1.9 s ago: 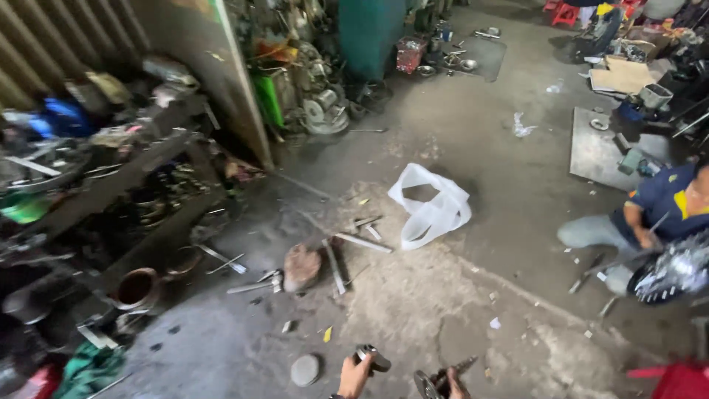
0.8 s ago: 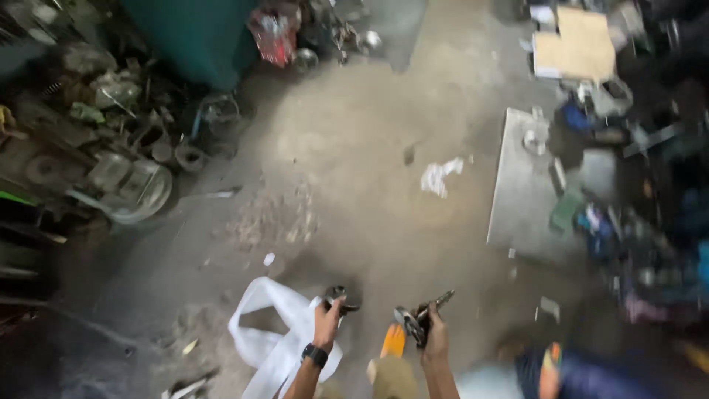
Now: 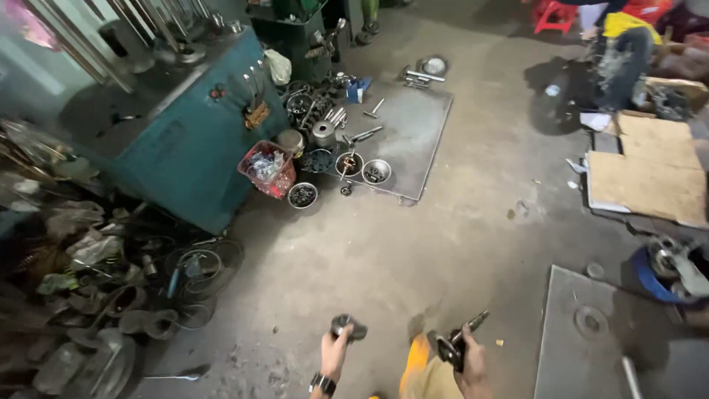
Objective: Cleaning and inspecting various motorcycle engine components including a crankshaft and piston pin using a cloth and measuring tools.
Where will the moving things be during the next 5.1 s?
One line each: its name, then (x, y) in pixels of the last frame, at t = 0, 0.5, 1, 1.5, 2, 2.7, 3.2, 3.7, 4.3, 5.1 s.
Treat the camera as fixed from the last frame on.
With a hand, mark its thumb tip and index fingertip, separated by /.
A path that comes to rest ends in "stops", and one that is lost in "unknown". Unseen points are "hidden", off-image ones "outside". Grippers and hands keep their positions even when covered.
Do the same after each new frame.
crankshaft half with short shaft: (348, 328) (411, 188) (412, 117) (403, 69) (409, 76) (391, 175) (390, 168) stops
crankshaft half with long shaft: (454, 345) (502, 166) (473, 63) (424, 40) (407, 58) (373, 163) stops
dark teal cloth: (317, 161) (317, 161) (317, 161) (317, 161) (317, 161) (317, 161) (315, 161) (322, 131) (354, 116) (353, 109)
left hand: (347, 328)/(349, 332) (412, 186)/(410, 191) (412, 112)/(414, 119) (401, 66)/(403, 71) (405, 78)/(410, 81) (393, 171)/(395, 172) (398, 152)/(392, 159) (400, 150)/(394, 154) (337, 120)/(333, 125) (344, 122)/(352, 129)
right hand: (463, 326)/(451, 333) (509, 151)/(500, 157) (472, 51)/(468, 59) (419, 34)/(421, 38) (398, 58)/(402, 62) (374, 160)/(373, 164) (323, 157)/(319, 158) (311, 122)/(310, 122) (339, 104)/(339, 113) (338, 91)/(341, 94)

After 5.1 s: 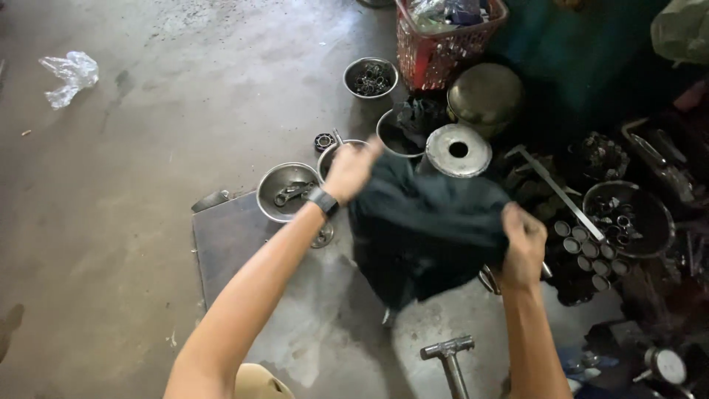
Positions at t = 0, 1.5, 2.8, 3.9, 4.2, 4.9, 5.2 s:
dark teal cloth: (427, 233) (387, 259) (382, 267) (383, 248) (382, 261) (374, 267) (370, 265)
steel connecting rod: (292, 194) (284, 228) (363, 269) (366, 249) (375, 256) (369, 249) (335, 232)
left hand: (379, 143)/(362, 173) (283, 230)/(291, 236) (367, 282)/(357, 288) (358, 263)/(356, 259) (363, 264)/(362, 266) (357, 265)/(352, 265) (336, 244)/(341, 240)
right hand: (512, 212)/(500, 222) (417, 246)/(405, 244) (393, 250)/(389, 256) (380, 249)/(382, 237) (384, 255)/(384, 242) (377, 255)/(373, 250) (381, 265)/(376, 262)

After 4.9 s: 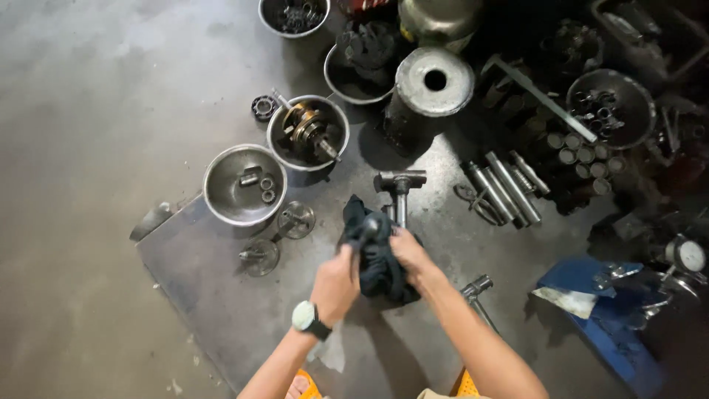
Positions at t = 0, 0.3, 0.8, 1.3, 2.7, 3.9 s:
steel connecting rod: (366, 236) (325, 236) (336, 271) (343, 233) (426, 88) (426, 88)
short steel cylindrical pin: (249, 178) (249, 178) (249, 178) (249, 178) hidden (346, 266)
left hand: (357, 257)/(351, 257) (329, 247)/(334, 241) (336, 274)/(342, 260) (334, 261)/(337, 251) (242, 191)/(243, 186) (345, 278)/(346, 253)
right hand: (374, 235)/(368, 231) (383, 248)/(376, 245) (380, 246)/(372, 242) (378, 248)/(373, 241) (404, 263)/(398, 255) (366, 267)/(363, 252)

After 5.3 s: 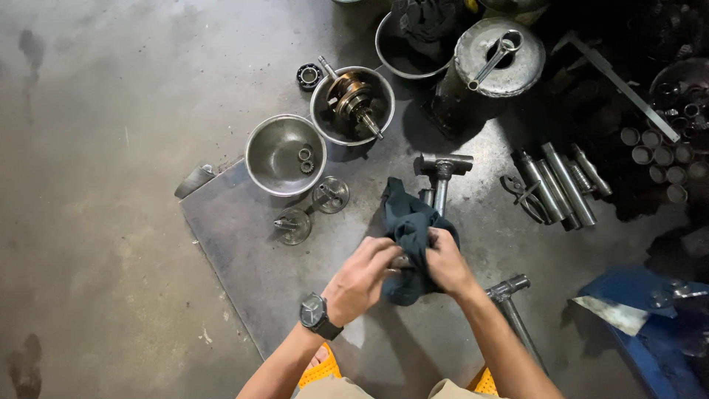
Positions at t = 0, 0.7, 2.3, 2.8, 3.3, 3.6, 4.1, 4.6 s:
dark teal cloth: (413, 238) (409, 237) hidden hidden (428, 264) stops
short steel cylindrical pin: (400, 262) (387, 241) hidden hidden (424, 210) (436, 226) (401, 212) (431, 229)
micrometer: hidden hidden hidden hidden outside outside (447, 171) (435, 176)
left hand: (384, 269)/(394, 246) (386, 246)/(387, 238) unknown
right hand: (407, 245)/(400, 242) (407, 252)/(403, 242) outside outside outside outside (497, 149)/(433, 137) (471, 165)/(424, 151)

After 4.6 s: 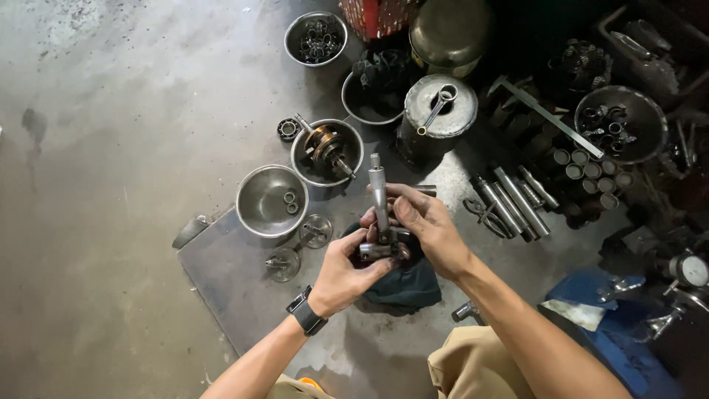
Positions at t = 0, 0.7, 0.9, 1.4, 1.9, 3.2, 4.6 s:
right hand: (402, 201)/(373, 191) (400, 200)/(380, 194) (396, 202)/(381, 197) (401, 197)/(383, 196) (402, 195)/(385, 199) (405, 191)/(387, 190) (397, 194)/(383, 200)

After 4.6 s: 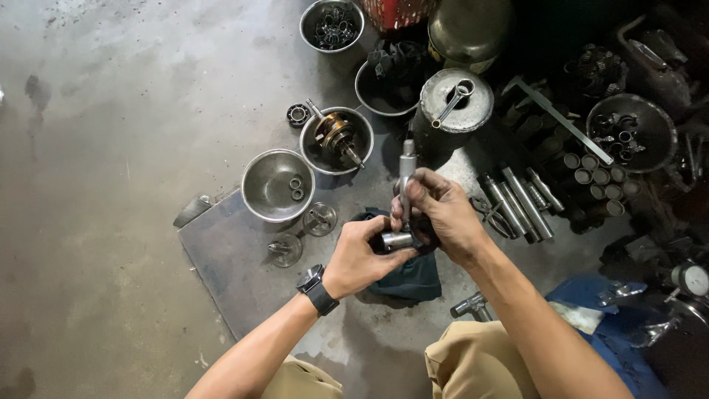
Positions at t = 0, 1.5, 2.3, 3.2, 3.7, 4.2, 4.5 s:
micrometer: (407, 194) (408, 190) (573, 199) hidden hidden hidden hidden
small needle roller bearing: (296, 183) (296, 183) (296, 183) (296, 183) (296, 183) (296, 183) (283, 194)
left hand: (411, 252)/(395, 236) (283, 187)/(275, 192) (549, 216)/(520, 221) (482, 217)/(482, 211) (356, 250)/(341, 238) (292, 213)/(287, 214) (291, 197)/(289, 201)
right hand: (415, 181)/(398, 187) (406, 194)/(405, 192) (665, 253)/(677, 242) outside (669, 280)/(673, 285) (450, 302)/(449, 294) (368, 291)/(367, 281)

